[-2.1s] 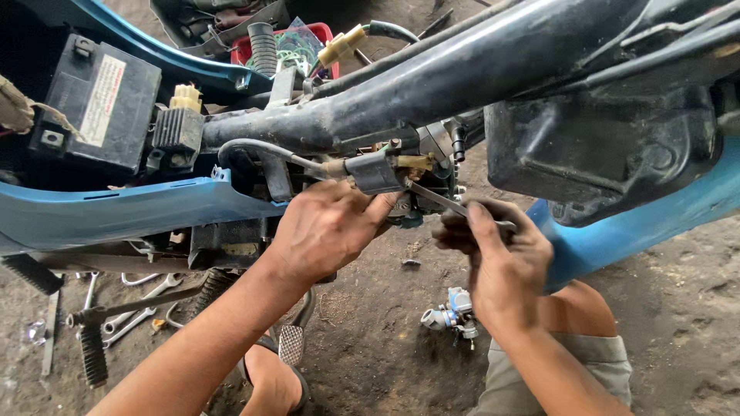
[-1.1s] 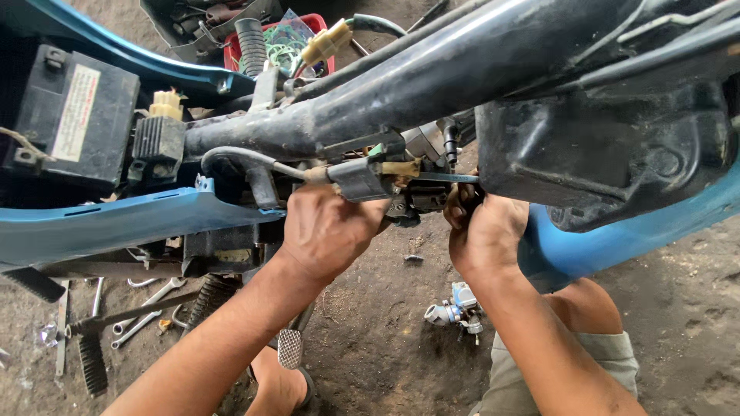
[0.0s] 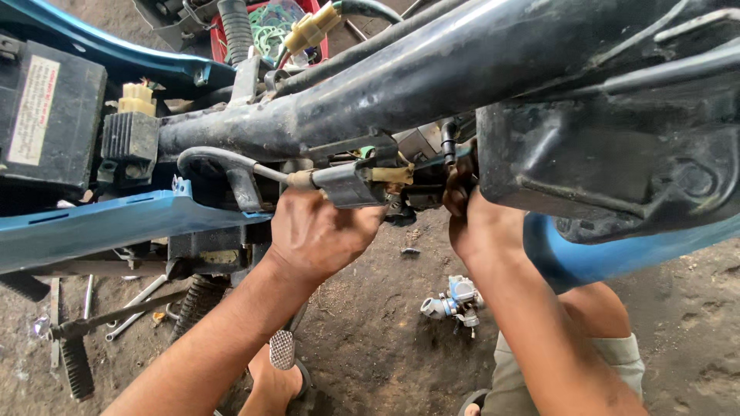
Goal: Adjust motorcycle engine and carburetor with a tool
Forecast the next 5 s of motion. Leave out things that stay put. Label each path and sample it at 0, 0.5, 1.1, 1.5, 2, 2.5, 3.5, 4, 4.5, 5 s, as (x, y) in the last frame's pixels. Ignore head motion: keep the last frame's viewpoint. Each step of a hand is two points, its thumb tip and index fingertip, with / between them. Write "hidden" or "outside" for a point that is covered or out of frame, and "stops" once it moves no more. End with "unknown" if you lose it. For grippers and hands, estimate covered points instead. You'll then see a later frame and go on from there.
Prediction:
metal wrench: (453, 178) (436, 229) (414, 233) (465, 188) (380, 240) (443, 222) (378, 231) (372, 234) (457, 202) (396, 236)
left hand: (357, 195)/(383, 192) (363, 190)/(361, 218) (370, 183)/(398, 166) (362, 187)/(376, 193) (382, 193)/(371, 185) (365, 189)/(352, 202) (372, 192)/(370, 193) (383, 193)/(370, 193) (369, 197)/(364, 196) (364, 186)/(368, 196)
right hand: (470, 155)/(471, 157) (455, 246)/(442, 271) (419, 273)/(409, 292) (499, 178)/(479, 200) (358, 278)/(367, 309) (477, 225)/(444, 270) (363, 281)/(353, 295) (360, 263)/(353, 275) (498, 200)/(473, 197) (386, 262)/(363, 298)

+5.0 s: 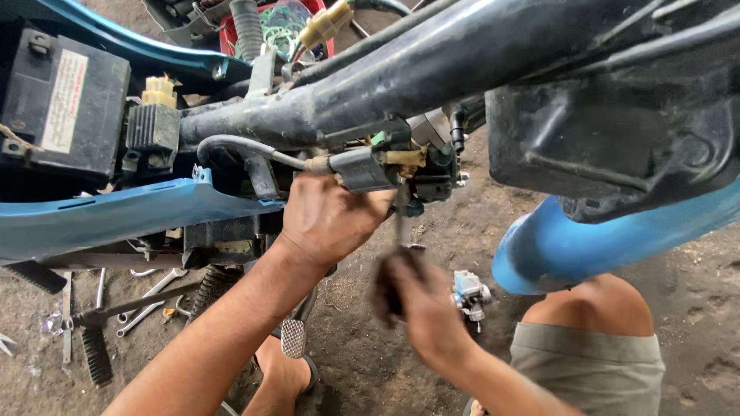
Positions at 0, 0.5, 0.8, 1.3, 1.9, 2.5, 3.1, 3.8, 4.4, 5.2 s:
metal wrench: (400, 228) (459, 206) (372, 231) (461, 204) (421, 222) (368, 230) (396, 234) (375, 228) (371, 230) (402, 228)
left hand: (369, 180)/(373, 189) (369, 189)/(373, 196) (389, 187)/(364, 199) (353, 189)/(381, 159) (372, 182)/(374, 191) (372, 193)/(375, 190) (360, 191)/(360, 204) (375, 191)/(377, 191) (368, 198)/(370, 200) (366, 196)/(382, 185)
right hand: (392, 252)/(370, 288) (490, 204)/(470, 206) (336, 258)/(342, 295) (490, 206)/(467, 200) (431, 257)/(417, 276) (335, 251)/(326, 270) (379, 264)/(376, 284) (338, 255)/(328, 258) (343, 249)/(338, 260) (395, 265)/(386, 280)

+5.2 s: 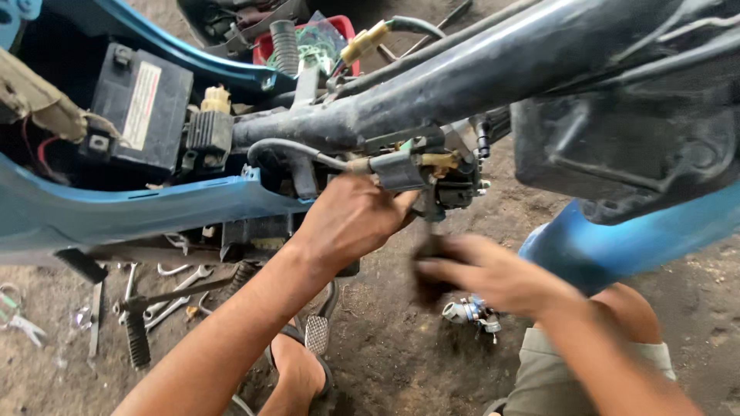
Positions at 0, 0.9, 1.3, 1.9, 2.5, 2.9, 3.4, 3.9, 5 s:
metal wrench: (430, 225) (411, 222) (467, 218) (458, 222) (434, 223) (474, 212) (462, 220) (482, 206) (432, 228)
left hand: (397, 194)/(412, 185) (405, 189)/(409, 189) (395, 195)/(410, 188) (396, 195)/(409, 189) (391, 195)/(393, 206) (395, 191)/(411, 185) (399, 188)/(415, 181) (407, 200)/(391, 197) (390, 192)/(420, 177)
right hand: (423, 260)/(413, 274) (387, 267)/(376, 265) (490, 246)/(474, 243) (476, 254)/(463, 262) (423, 263)/(425, 277) (497, 236)/(491, 257) (473, 253)/(465, 249) (505, 213)/(504, 225) (427, 246)/(425, 277)

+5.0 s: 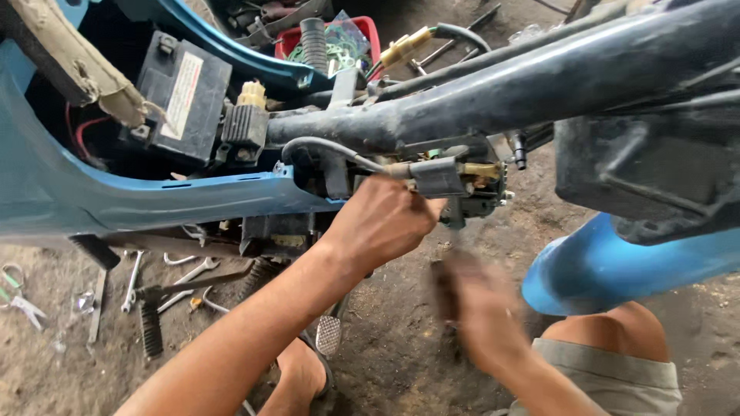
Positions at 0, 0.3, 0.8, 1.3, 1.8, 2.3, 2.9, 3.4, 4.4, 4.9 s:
metal wrench: (454, 237) (460, 230) (422, 225) (431, 229) (500, 218) (426, 240) (488, 224) (511, 220) (461, 231) (496, 225)
left hand: (413, 199)/(444, 185) (421, 201)/(416, 207) (428, 199)/(416, 205) (421, 201)/(435, 192) (424, 197)/(433, 194) (410, 199)/(444, 184) (417, 199)/(449, 180) (427, 205)/(429, 207) (406, 197)/(418, 205) (427, 205)/(418, 210)
right hand: (448, 254)/(445, 285) (450, 270)/(444, 288) (395, 257)/(382, 248) (410, 247)/(398, 249) (518, 231)/(499, 223) (400, 257)/(406, 284) (508, 240)/(498, 256) (542, 233)/(526, 244) (462, 265)/(441, 279) (521, 241)/(500, 237)

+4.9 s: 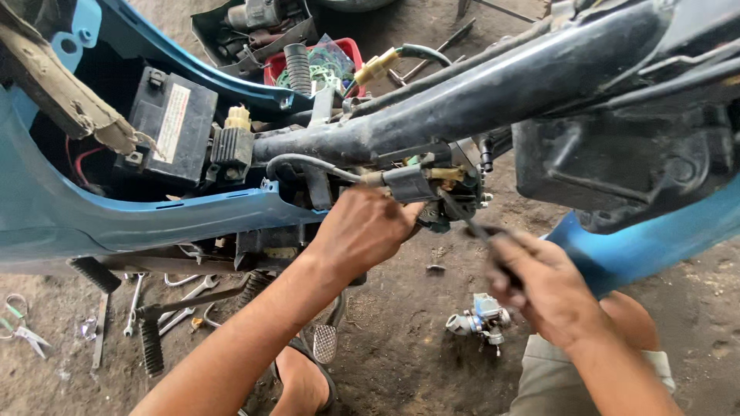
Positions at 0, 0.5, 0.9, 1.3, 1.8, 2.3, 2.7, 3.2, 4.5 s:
metal wrench: (473, 225) (445, 229) (412, 228) (480, 223) (443, 229) (406, 235) (470, 222) (456, 231) (483, 193)
left hand: (406, 209)/(398, 215) (414, 208)/(395, 220) (413, 208)/(409, 209) (410, 207)/(395, 211) (411, 208)/(404, 210) (414, 205)/(391, 219) (412, 207)/(394, 219) (407, 209)/(415, 204) (391, 202)/(434, 177)
right hand: (497, 239)/(478, 236) (440, 267)/(437, 291) (378, 247)/(377, 252) (509, 226)/(496, 242) (436, 250)/(427, 257) (381, 250)/(381, 262) (490, 236)/(468, 245) (460, 247)/(452, 252) (520, 169)/(512, 179)

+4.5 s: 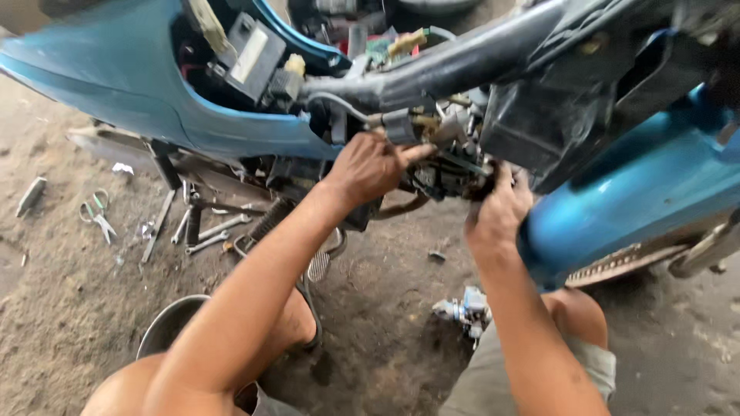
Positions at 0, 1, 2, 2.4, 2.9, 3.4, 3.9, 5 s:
metal wrench: (472, 168) (472, 164) (472, 172) (406, 191) (464, 176) (406, 194) (466, 172) (462, 158)
left hand: (394, 155)/(432, 143) (399, 163)/(429, 150) (402, 170)/(430, 151) (403, 162)/(430, 152) (398, 162)/(429, 145) (399, 167)/(429, 152) (400, 166)/(426, 146) (400, 158)/(429, 143)
right hand: (506, 152)/(498, 160) (503, 155)/(493, 166) (506, 172)/(492, 179) (376, 207)/(386, 196) (506, 164)/(494, 171) (379, 213)/(388, 203) (506, 162)/(488, 169) (491, 141)/(484, 148)

